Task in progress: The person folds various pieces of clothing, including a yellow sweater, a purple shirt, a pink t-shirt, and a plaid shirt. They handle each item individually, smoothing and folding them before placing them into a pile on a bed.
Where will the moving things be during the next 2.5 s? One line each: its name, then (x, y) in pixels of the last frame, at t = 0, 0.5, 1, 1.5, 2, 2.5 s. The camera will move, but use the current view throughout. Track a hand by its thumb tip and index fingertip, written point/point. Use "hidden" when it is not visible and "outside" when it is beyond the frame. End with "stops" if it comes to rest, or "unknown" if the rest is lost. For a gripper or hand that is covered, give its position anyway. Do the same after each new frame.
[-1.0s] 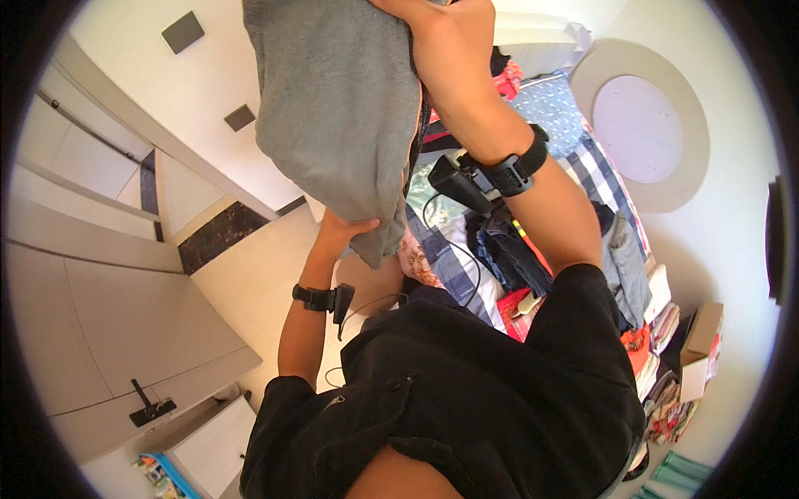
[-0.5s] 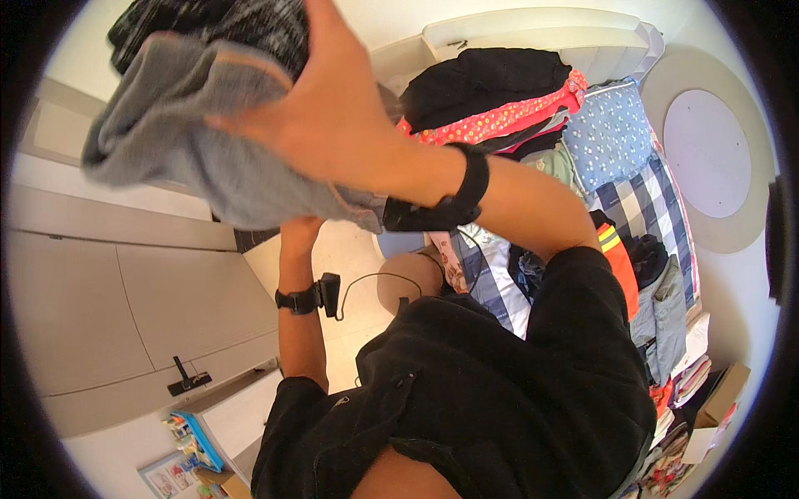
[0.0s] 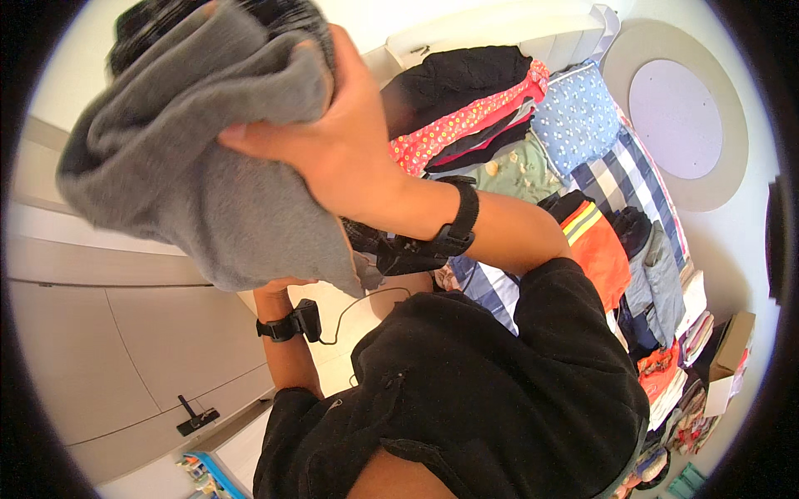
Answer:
stack of folded gray and plaid clothes: (218, 168) (338, 98) (438, 49) (442, 79) (438, 73) (422, 74)
left hand: (305, 242)/(294, 214) (343, 217)/(339, 182) (391, 56)/(384, 51) (405, 84)/(399, 81) (438, 117)/(425, 67) (448, 189)/(465, 170)
right hand: (226, 145)/(276, 36) outside (508, 8)/(516, 24) (488, 56)/(508, 77) stops

